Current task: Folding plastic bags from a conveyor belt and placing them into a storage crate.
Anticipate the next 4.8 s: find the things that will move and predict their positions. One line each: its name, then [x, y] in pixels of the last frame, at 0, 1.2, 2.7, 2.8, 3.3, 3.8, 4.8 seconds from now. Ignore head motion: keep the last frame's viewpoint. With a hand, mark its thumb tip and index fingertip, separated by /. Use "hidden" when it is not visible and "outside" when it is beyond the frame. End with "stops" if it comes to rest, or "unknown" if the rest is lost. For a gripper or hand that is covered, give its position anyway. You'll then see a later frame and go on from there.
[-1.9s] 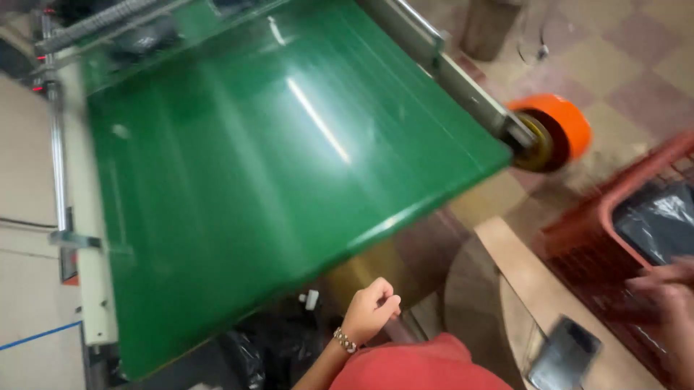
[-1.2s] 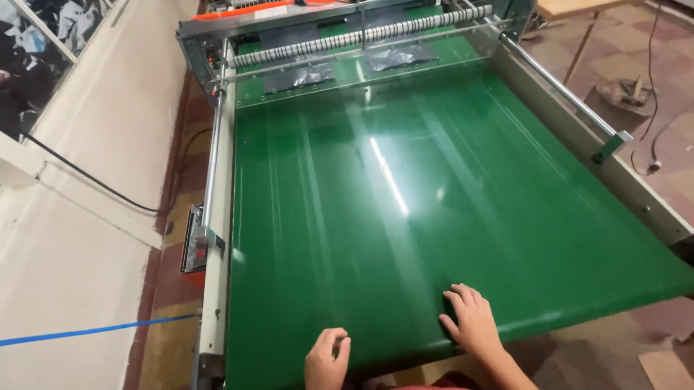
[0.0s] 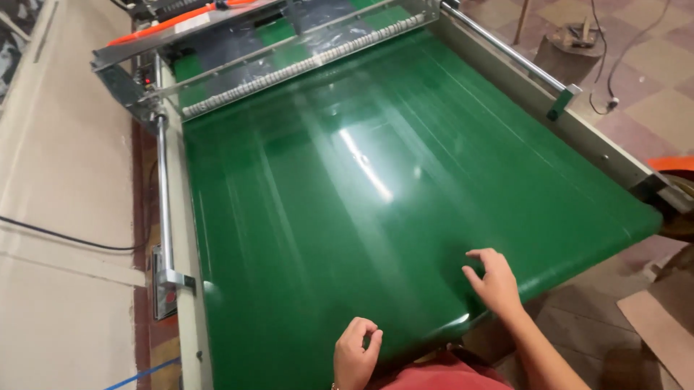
black plastic bag: [331, 27] [331, 27] [440, 215] [433, 214] [437, 218] [445, 219] [454, 222]
left hand: [377, 331]/[374, 337] [488, 284]/[479, 258] [408, 206]/[401, 204] [394, 184]/[387, 183] [385, 177]/[373, 169] [374, 188]/[407, 190] [456, 232]/[435, 206]
right hand: [466, 270]/[469, 256] [519, 203]/[538, 187] [535, 142]/[497, 172] [504, 127]/[474, 157] [444, 160]/[441, 135] [469, 169]/[465, 160] [444, 222]/[448, 190]

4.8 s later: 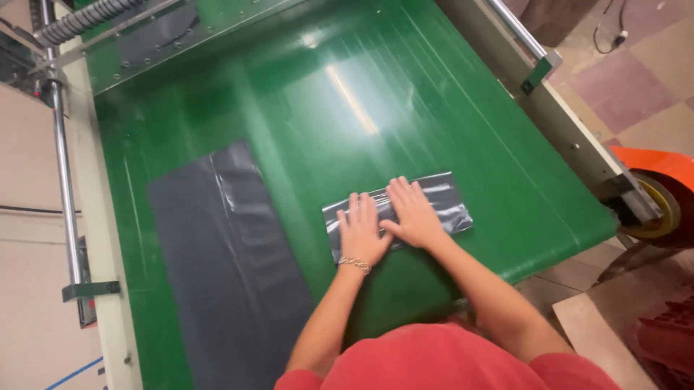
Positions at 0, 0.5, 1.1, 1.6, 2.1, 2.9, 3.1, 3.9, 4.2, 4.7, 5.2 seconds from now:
black plastic bag: [397, 214] [406, 213] [419, 213] stops
black plastic bag: [230, 271] [230, 271] [230, 271] [230, 271] [186, 300] [182, 303] [172, 317] [223, 227] [226, 228] [190, 253] [199, 260]
left hand: [394, 231]/[374, 200] [374, 267]/[366, 269] [389, 205]/[379, 213] [337, 303]/[314, 285] [295, 351]/[289, 338] outside/[209, 386] outside [175, 201]/[172, 200] [174, 203]/[159, 201] [140, 250]/[175, 239] [189, 266]/[162, 256]
right hand: [382, 219]/[389, 183] [392, 268]/[377, 243] [436, 223]/[433, 225] [374, 297]/[366, 285] [318, 327]/[302, 300] [301, 322]/[298, 326] [332, 322]/[311, 323] [252, 170]/[253, 146] [257, 172]/[262, 156] [257, 232]/[247, 232] [256, 265]/[253, 254]

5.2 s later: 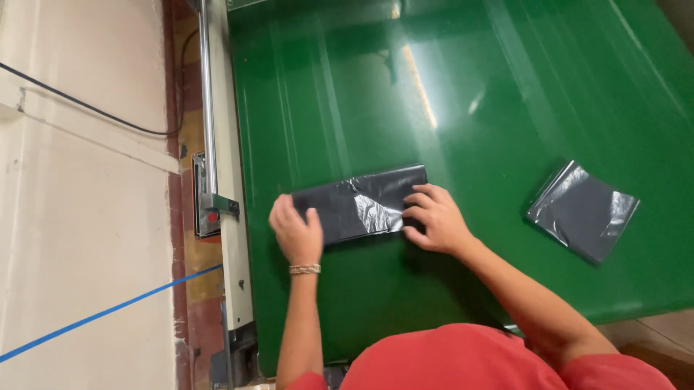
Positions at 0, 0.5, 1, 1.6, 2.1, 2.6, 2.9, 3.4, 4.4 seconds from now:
black plastic bag: [582, 212] [582, 212] [582, 212] [582, 212] [582, 212] [582, 212] [585, 214] [570, 214] [685, 365]
black plastic bag: [360, 206] [358, 207] [365, 209] [386, 225] [385, 220] [568, 223] [585, 215] [575, 215] outside
left hand: [314, 211]/[294, 194] [346, 245]/[327, 209] [342, 252]/[339, 253] [351, 216]/[361, 235] [368, 213]/[355, 211] [542, 208]/[521, 201] [564, 191]/[544, 191] [556, 197]/[543, 187] [637, 375]/[618, 370]
right hand: [401, 226]/[399, 214] [375, 212]/[385, 173] [360, 277]/[346, 252] [398, 263]/[386, 262] [402, 232]/[398, 229] [593, 240]/[647, 211] [616, 225]/[666, 201] [597, 227]/[652, 195] outside

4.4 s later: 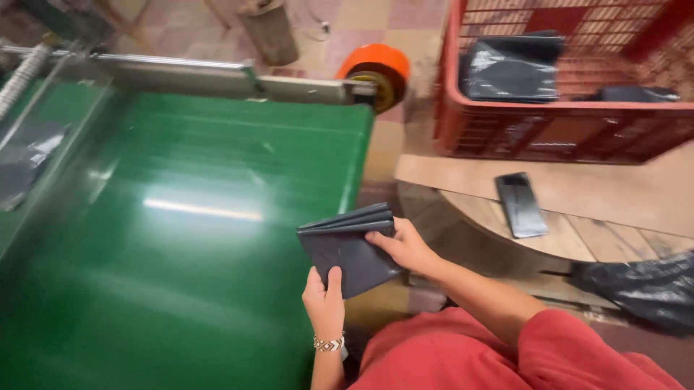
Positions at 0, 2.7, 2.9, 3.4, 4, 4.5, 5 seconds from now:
black plastic bag: hidden outside outside outside outside [173, 385] outside
left hand: [334, 269]/[334, 275] [433, 283]/[428, 287] [386, 315]/[382, 323] outside [207, 387]/[186, 381] [214, 382]/outside [272, 381]/[264, 382]
right hand: [367, 234]/[365, 235] [521, 111]/[518, 112] [427, 198]/[419, 195] [291, 344]/[279, 334] [272, 332]/[263, 325] [272, 331]/[263, 324] [247, 330]/[253, 315]

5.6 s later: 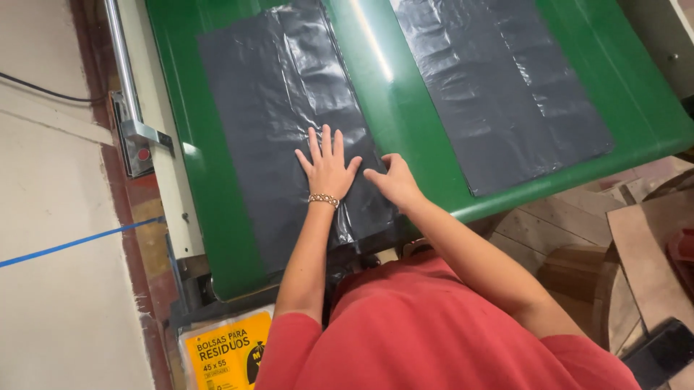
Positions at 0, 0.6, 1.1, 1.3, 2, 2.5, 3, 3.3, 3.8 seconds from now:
black plastic bag: [295, 135] [300, 138] [301, 138] [299, 138] [326, 135] [322, 123] [317, 118] [316, 116] [320, 124]
left hand: [360, 159]/[338, 134] [373, 174]/[350, 142] [366, 222]/[351, 187] [322, 254]/[308, 224] [257, 137]/[251, 132] [254, 89]/[245, 87] [268, 105]/[302, 107] [232, 138]/[263, 135] [272, 160]/[253, 151]
right hand: [364, 171]/[383, 161] [366, 164]/[381, 163] [365, 198]/[371, 182] [373, 198]/[383, 156] [413, 85]/[384, 128] [344, 67]/[343, 30] [343, 73]/[340, 59] [378, 140]/[368, 137] [345, 81]/[344, 59]

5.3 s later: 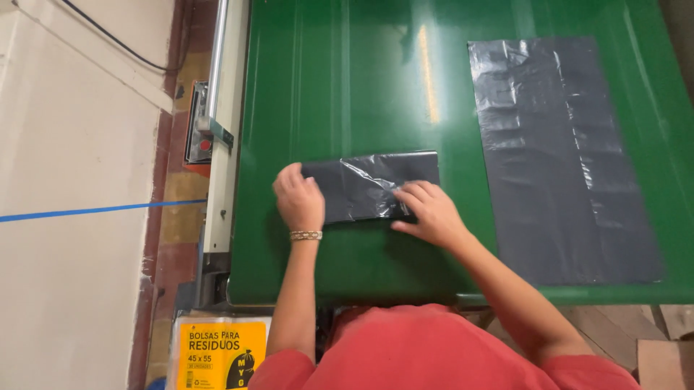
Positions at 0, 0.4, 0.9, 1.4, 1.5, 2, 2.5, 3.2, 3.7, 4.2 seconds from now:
black plastic bag: [369, 187] [367, 190] [378, 198] [381, 201] [367, 207] [357, 209] stops
black plastic bag: [558, 160] [558, 160] [558, 160] [558, 160] [558, 160] [537, 153] [554, 169] [505, 155] [505, 164] [507, 162]
left hand: [314, 180]/[303, 164] [358, 197]/[340, 165] [362, 253]/[347, 249] [356, 201]/[344, 202] [346, 202]/[334, 200] [557, 312]/[553, 257] [512, 271]/[515, 261] [484, 92]/[473, 89] [490, 101]/[480, 99] [515, 106]/[510, 106]
right hand: [391, 220]/[393, 192] [378, 198]/[391, 161] [359, 256]/[350, 237] [410, 228]/[406, 218] [463, 234]/[460, 225] [612, 247]/[635, 255] [676, 253]/[671, 243] [582, 111]/[596, 102] [559, 91]/[581, 82] [561, 104]/[566, 95]

